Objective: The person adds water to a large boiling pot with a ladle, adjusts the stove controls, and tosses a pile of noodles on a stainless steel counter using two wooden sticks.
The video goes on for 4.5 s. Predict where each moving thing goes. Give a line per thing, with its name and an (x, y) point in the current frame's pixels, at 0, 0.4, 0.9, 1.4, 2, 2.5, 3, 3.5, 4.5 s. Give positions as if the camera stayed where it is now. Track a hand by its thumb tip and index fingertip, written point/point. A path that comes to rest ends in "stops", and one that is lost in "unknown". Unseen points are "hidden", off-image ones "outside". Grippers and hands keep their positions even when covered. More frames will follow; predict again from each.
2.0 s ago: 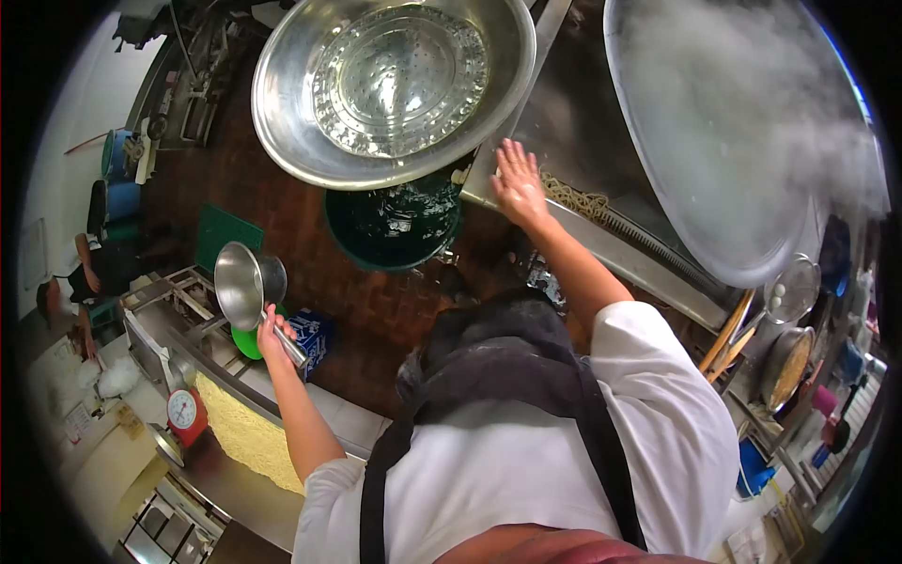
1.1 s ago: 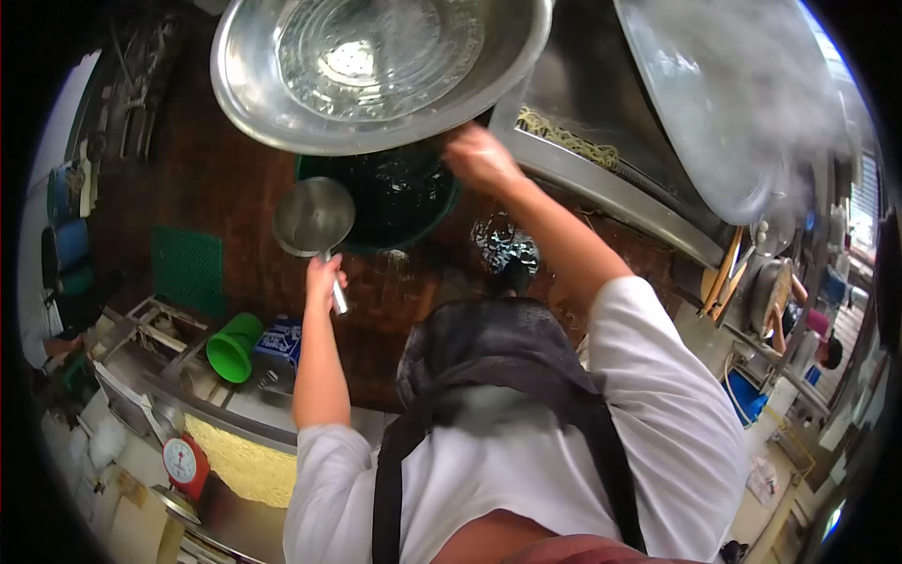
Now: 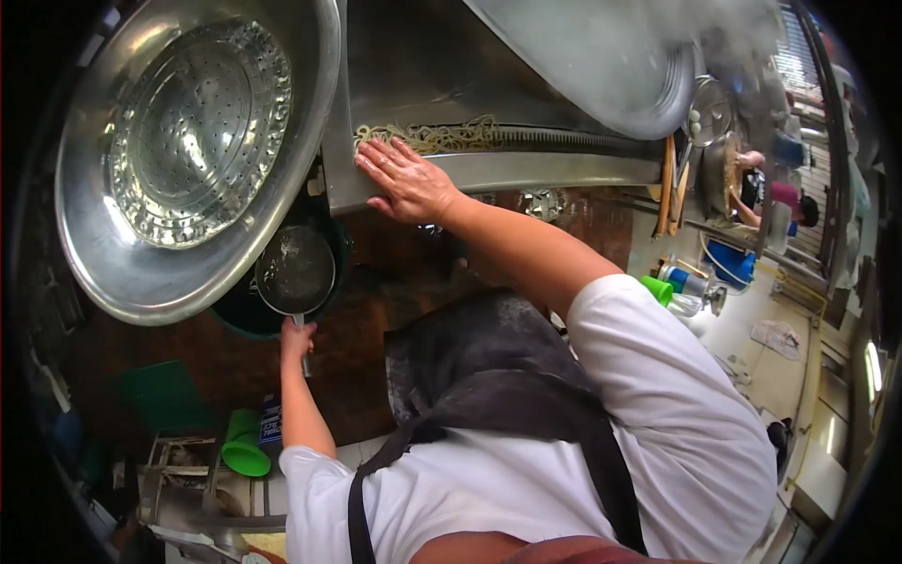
steel ladle with handle: (296, 272) (320, 301) (451, 206) (494, 105) (497, 73) (486, 74) (499, 46) (398, 76) (259, 243)
small clump of noodle scraps: (430, 137) (430, 137) (430, 137) (430, 137) (430, 137) (418, 136) (400, 136) (383, 136) (381, 144)
left hand: (313, 324)/(304, 316) (370, 366)/(353, 365) (493, 310)/(465, 302) (507, 214)/(467, 200) (502, 153)/(463, 138) (482, 145)/(458, 134) (486, 129)/(466, 101) (442, 164)/(398, 164) (345, 311)/(349, 318)
right hand: (371, 201)/(361, 157) (403, 177)/(399, 145) (528, 105)/(538, 94) (448, 102)/(442, 94) (490, 118)/(486, 116) (454, 135)/(438, 127) (417, 97)/(417, 103) (425, 147)/(425, 144) (404, 138)/(399, 125)

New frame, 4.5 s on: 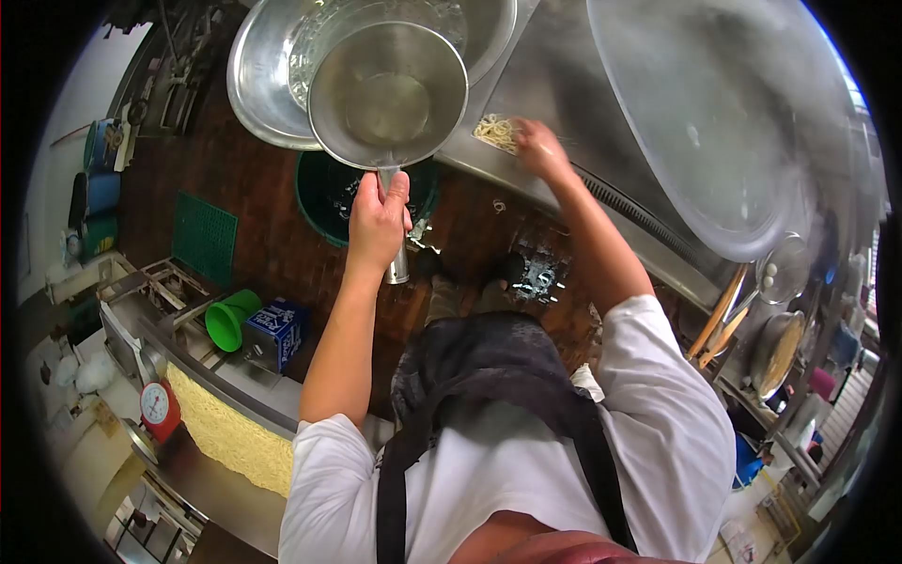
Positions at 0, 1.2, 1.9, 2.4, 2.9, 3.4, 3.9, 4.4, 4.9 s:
steel ladle with handle: (388, 97) (465, 137) (444, 138) (418, 157) (436, 156) (419, 167) (453, 167) (468, 150) (319, 171)
small clump of noodle scraps: (498, 133) (622, 115) (504, 173) (479, 194) (514, 193) (504, 200) (517, 213) (558, 197) (289, 278)
left hand: (403, 171)/(402, 187) (468, 219)/(448, 220) (453, 220)/(442, 222) (432, 235)/(424, 236) (445, 241)/(435, 244) (436, 244)/(427, 248) (463, 243)/(451, 240) (471, 229)/(458, 233) (356, 248)/(355, 253)
right hand: (515, 133)/(517, 126) (566, 59)/(557, 68) (546, 160)/(547, 160) (478, 131)/(488, 138) (496, 128)/(502, 125) (482, 129)/(485, 136) (485, 84)/(479, 109) (517, 157)/(502, 132) (463, 145)/(489, 111)

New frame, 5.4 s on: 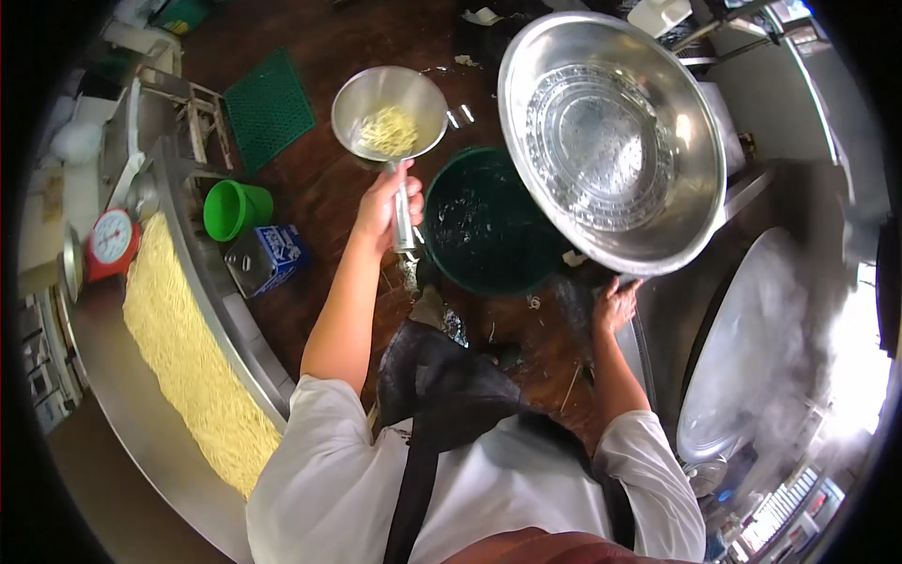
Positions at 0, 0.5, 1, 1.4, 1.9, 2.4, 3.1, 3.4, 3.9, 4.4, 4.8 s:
steel ladle with handle: (390, 117) (370, 33) outside (456, 123) hidden hidden (539, 293) (620, 357) (661, 358) (689, 361) (710, 333)
left hand: (398, 168)/(411, 170) (405, 77)/(391, 69) outside (461, 171)/(456, 173) (468, 221)/(464, 214) (476, 232)/(485, 219) (504, 350)/(497, 337) (573, 409)/(565, 396) (620, 392)/(615, 378) (652, 386)/(659, 367) (674, 361)/(664, 341)
right hand: (614, 279)/(643, 280) (614, 290)/(634, 292) (614, 287)/(632, 290) (614, 290)/(627, 290) (610, 290)/(631, 290) (611, 282)/(639, 283) (622, 288)/(642, 283) (633, 308)/(640, 297) (633, 301)/(637, 296) (633, 350)/(644, 347) (649, 407)/(650, 409)

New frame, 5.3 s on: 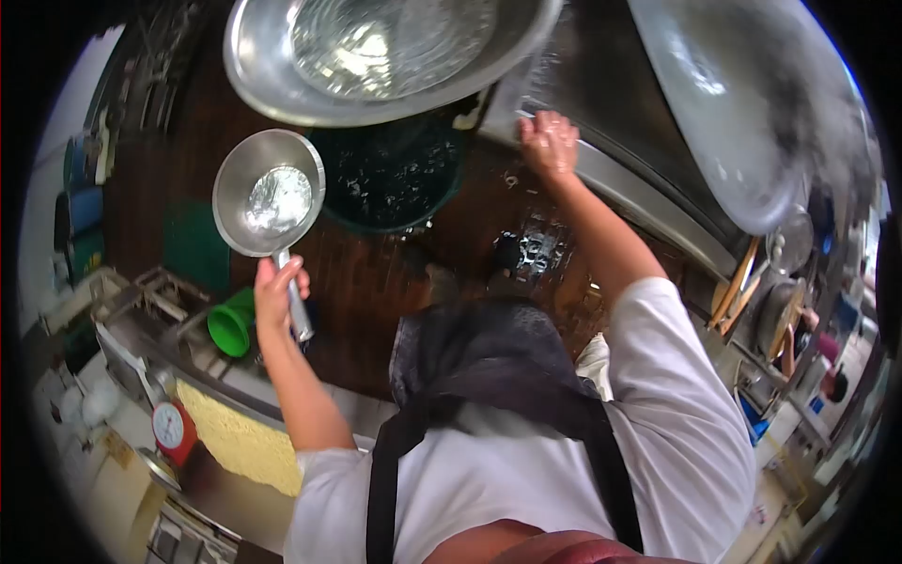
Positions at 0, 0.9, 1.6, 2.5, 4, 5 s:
steel ladle with handle: (269, 195) hidden (400, 179) (744, 88) (328, 176) (410, 179)
left hand: (300, 253)/(294, 248) (386, 175)/(381, 165) (382, 233)/(377, 222) (713, 132)/(703, 110) (340, 213)/(333, 215) (381, 186)/(383, 172)
right hand: (524, 122)/(539, 123) (514, 120)/(526, 113) (515, 119)/(528, 119) (684, 295)/(690, 285) (511, 154)/(524, 107) (513, 152)/(525, 105)

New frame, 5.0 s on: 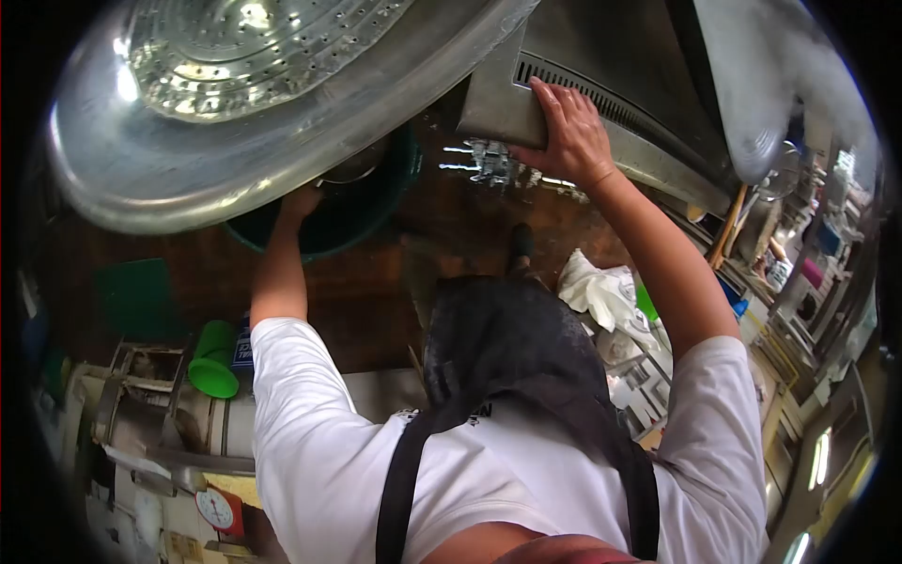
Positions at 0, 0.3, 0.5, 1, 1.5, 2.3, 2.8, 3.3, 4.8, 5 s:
steel ladle with handle: (352, 165) (333, 183) (359, 226) (787, 279) hidden hidden (250, 242) hidden (746, 297) (851, 255)
left hand: (320, 187)/(317, 167) (320, 253)/(311, 238) (370, 309)/(354, 294) (703, 369)/(699, 355) unknown
right hand: (519, 145)/(536, 78) (526, 151)/(545, 84) (532, 155)/(555, 88) (698, 243)/(721, 226) (714, 286)/(728, 276) (657, 230)/(680, 198) (512, 149)/(536, 78) (505, 142)/(519, 71) (693, 278)/(724, 248) (681, 288)/(705, 270)

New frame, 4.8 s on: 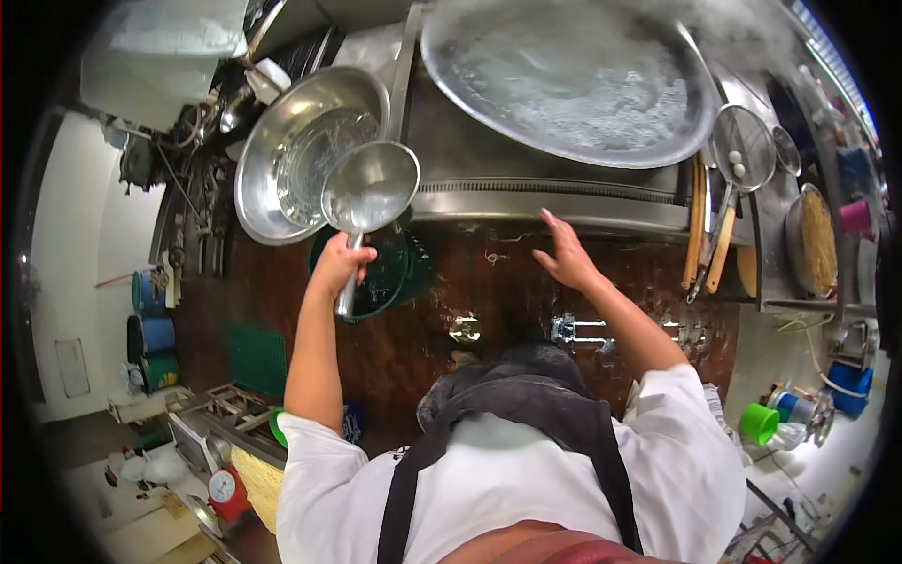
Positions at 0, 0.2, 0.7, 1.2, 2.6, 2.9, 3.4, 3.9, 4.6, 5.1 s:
steel ladle with handle: (371, 188) (414, 106) outside (425, 76) hidden hidden hidden hidden hidden hidden
left hand: (373, 253)/(367, 243) (405, 169)/(397, 162) (483, 31)/(474, 28) (431, 132)/(423, 130) (623, 259)/(626, 246) (623, 249)/(627, 237) stops
right hand: (538, 255)/(547, 212) (618, 305)/(635, 273) (639, 333)/(662, 308) (584, 343)/(610, 323) (579, 359)/(587, 355) (568, 355)/(578, 349) (570, 361)/(579, 356) stops

